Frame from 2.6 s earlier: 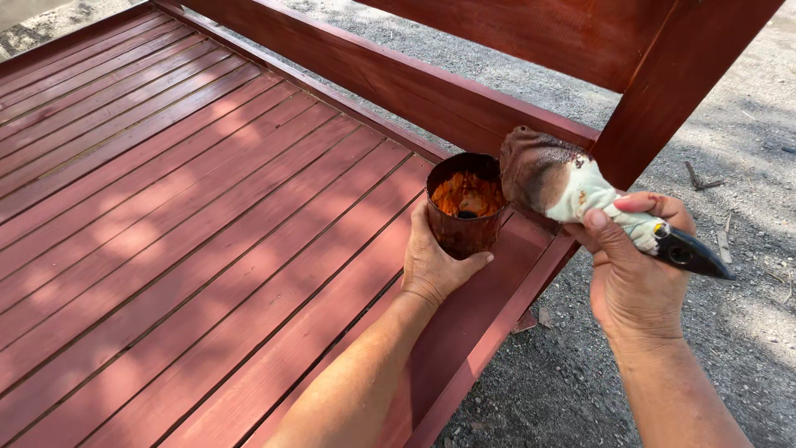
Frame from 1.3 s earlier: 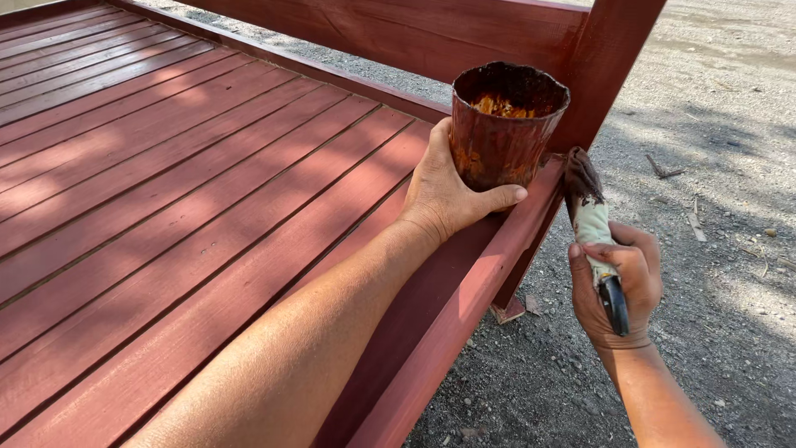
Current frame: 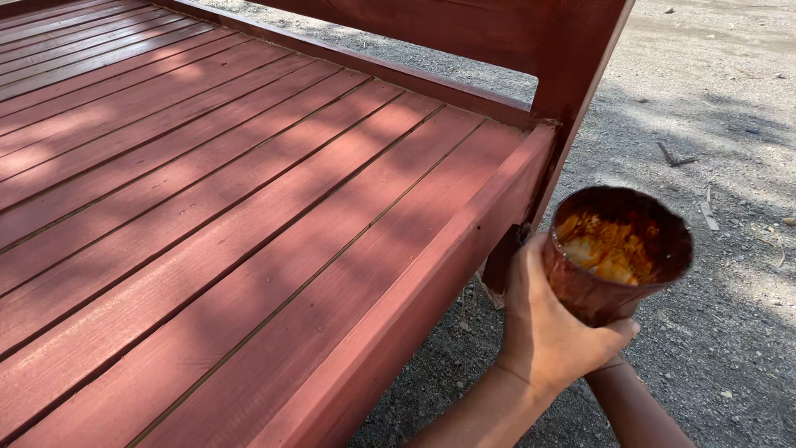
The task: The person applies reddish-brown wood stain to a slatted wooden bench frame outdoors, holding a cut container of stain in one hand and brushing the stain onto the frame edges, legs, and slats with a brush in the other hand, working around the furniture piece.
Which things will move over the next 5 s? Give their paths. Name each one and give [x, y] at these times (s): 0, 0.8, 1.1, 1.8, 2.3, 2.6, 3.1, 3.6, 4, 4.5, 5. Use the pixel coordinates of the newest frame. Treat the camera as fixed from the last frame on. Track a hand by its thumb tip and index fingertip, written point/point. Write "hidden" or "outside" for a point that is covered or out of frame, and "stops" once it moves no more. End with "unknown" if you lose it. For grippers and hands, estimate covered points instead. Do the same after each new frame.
cut plastic stain container: [613, 255] [492, 317] [477, 318] [479, 316] [485, 307] [473, 308] [468, 313] [458, 325] [461, 321] [464, 320] [468, 318]
cloth-wrapped brush with black handle: hidden [555, 267] [563, 266] [569, 261] [551, 274] [525, 303] [517, 278] [509, 305] [512, 282] stops
left hand: [633, 320]/[548, 233] [502, 363]/[454, 295] [494, 362]/[443, 301] [497, 359]/[446, 303] [505, 348]/[455, 294] [495, 348]/[442, 300] [488, 344]/[438, 299] [481, 342]/[439, 307] [480, 345]/[439, 310] [483, 341]/[442, 306] [476, 340]/[456, 314]
right hand: [604, 259]/[559, 240] [539, 285]/[556, 282] [552, 278]/[571, 276] [564, 278]/[588, 277] [531, 276]/[554, 276] [511, 315]/[522, 310] [516, 304]/[509, 302] [503, 337]/[504, 335] [508, 305]/[502, 305] stops

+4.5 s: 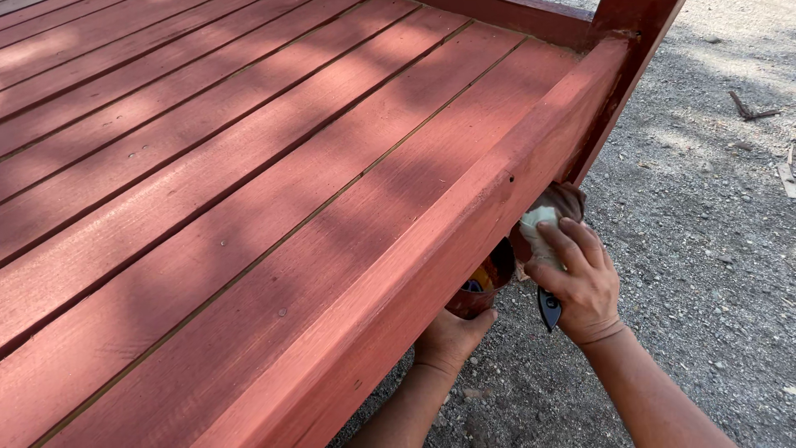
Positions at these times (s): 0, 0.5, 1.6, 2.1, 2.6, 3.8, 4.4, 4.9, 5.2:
cloth-wrapped brush with black handle: [545, 244] [541, 247] [538, 245] [513, 272] [511, 277] [558, 235] [520, 270] [526, 289] [530, 280]
left hand: [503, 308]/[457, 268] [494, 306]/[473, 278] [491, 307]/[480, 289] [488, 317]/[478, 300] [487, 315]/[477, 296] [491, 310]/[481, 297] [479, 319]/[468, 300] [481, 318]/[467, 292] [485, 317]/[475, 304]
right hand: [533, 273]/[528, 264] [534, 271]/[524, 267] [526, 260]/[530, 248] [510, 285]/[499, 268] [504, 296]/[491, 275] [555, 261]/[543, 252] [522, 290]/[506, 279] [526, 307]/[512, 295] [530, 298]/[515, 284]

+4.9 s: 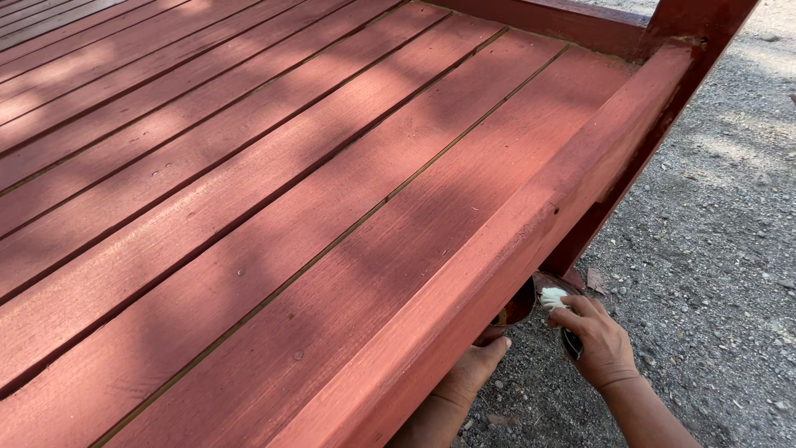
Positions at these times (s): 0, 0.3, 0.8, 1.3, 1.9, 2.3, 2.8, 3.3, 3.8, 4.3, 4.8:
cut plastic stain container: [511, 309] [513, 303] [523, 290] [520, 291] [535, 285] [525, 288] [528, 293] [538, 294] [545, 295] [559, 300] [540, 298]
cloth-wrapped brush with black handle: [558, 307] [563, 297] [637, 225] [698, 186] [624, 257] [628, 228] [639, 211] [647, 199] [686, 164] [790, 94] [645, 234]
left hand: [509, 336]/[494, 307] [513, 335]/[502, 321] [532, 324]/[510, 288] [538, 339]/[483, 285] [560, 338]/[493, 267] [550, 345]/[481, 275] [549, 349]/[483, 277] [555, 352]/[493, 274] [561, 353]/[496, 271] [577, 360]/[508, 268] [556, 350]/[499, 269]
right hand: [558, 326]/[542, 313] [562, 316]/[546, 301] [639, 251]/[635, 241] [656, 206]/[697, 216] [601, 262]/[628, 260] [612, 236]/[634, 235] [623, 215]/[642, 207] [641, 199]/[647, 191] [670, 160]/[686, 153] [760, 116]/outside [615, 244]/[649, 251]

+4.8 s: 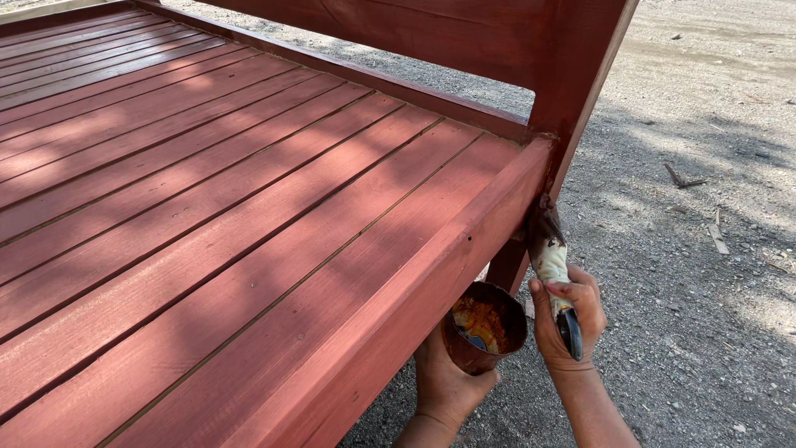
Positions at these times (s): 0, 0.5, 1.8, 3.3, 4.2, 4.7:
cut plastic stain container: [483, 327] [484, 329] [481, 322] [486, 318] [498, 317] [485, 314]
cloth-wrapped brush with black handle: [552, 270] [549, 299] [548, 266] [589, 236] [631, 157] [585, 228]
right hand: [532, 279]/[555, 283] [533, 311]/[553, 313] [538, 272]/[554, 271] [576, 256]/[586, 253] [608, 157]/[640, 156] [558, 242]/[590, 248]

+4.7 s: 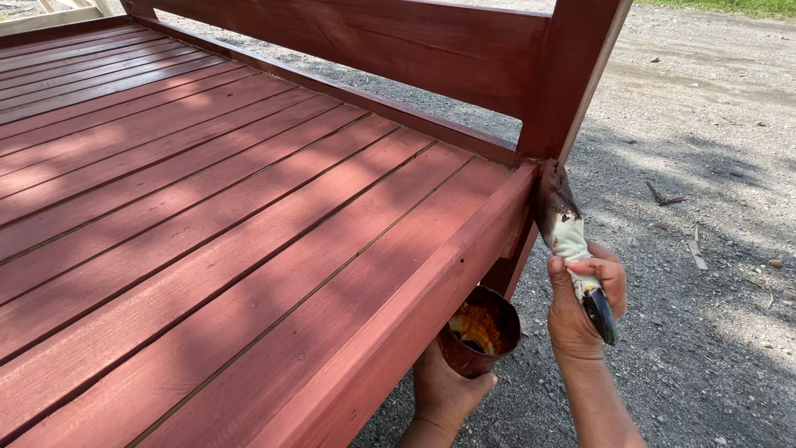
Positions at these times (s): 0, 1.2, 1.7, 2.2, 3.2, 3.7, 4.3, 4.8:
cut plastic stain container: [478, 331] [573, 336] [609, 335] [488, 309] hidden hidden hidden hidden
cloth-wrapped brush with black handle: [573, 249] [593, 217] [548, 222] [594, 135] hidden hidden hidden hidden
left hand: [496, 377]/[441, 314] [588, 401]/[527, 317] [626, 422]/[539, 318] outside/[428, 317] unknown
right hand: [547, 262]/[578, 268] [574, 221]/[601, 216] [541, 243]/[556, 234] [596, 149]/[609, 135] unknown

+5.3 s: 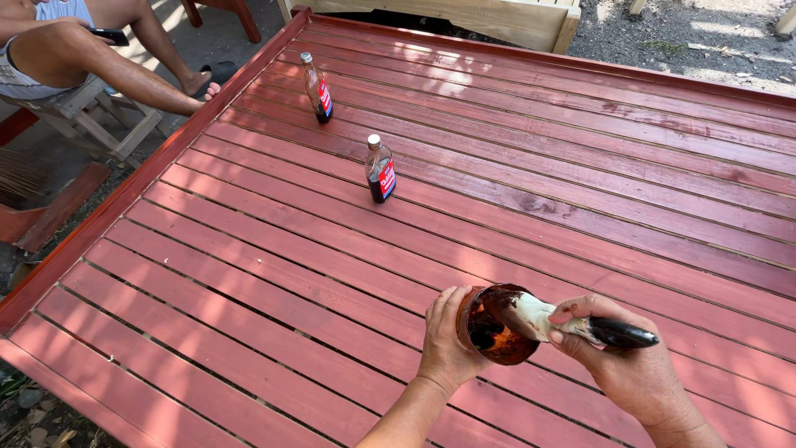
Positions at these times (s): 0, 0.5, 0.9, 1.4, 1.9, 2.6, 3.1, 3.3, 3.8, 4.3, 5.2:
cut plastic stain container: [495, 326] [465, 280] [429, 246] [394, 232] [392, 234] [371, 225] [371, 225] [371, 225] [371, 225] [371, 225] hidden
cloth-wrapped brush with black handle: [553, 321] [527, 287] [534, 248] [486, 212] [483, 215] [576, 244] [634, 262] [647, 268] [673, 277] [760, 305] outside
left hand: [510, 344]/[470, 278] [486, 299]/[454, 244] [448, 268]/[412, 224] [422, 255]/[379, 226] [413, 262]/[364, 225] [519, 287]/[476, 252] [566, 296]/[530, 257] [562, 296]/[528, 258] [557, 294]/[528, 257] [701, 336]/[649, 301] [681, 336]/[639, 304]
right hand: [553, 337]/[557, 323] [535, 292]/[541, 285] [548, 250]/[557, 249] [490, 202]/[500, 203] [483, 205]/[495, 203] [571, 237]/[588, 231] [630, 252]/[647, 248] [640, 258]/[659, 254] [671, 268]/[689, 266] [756, 296]/[774, 292] outside

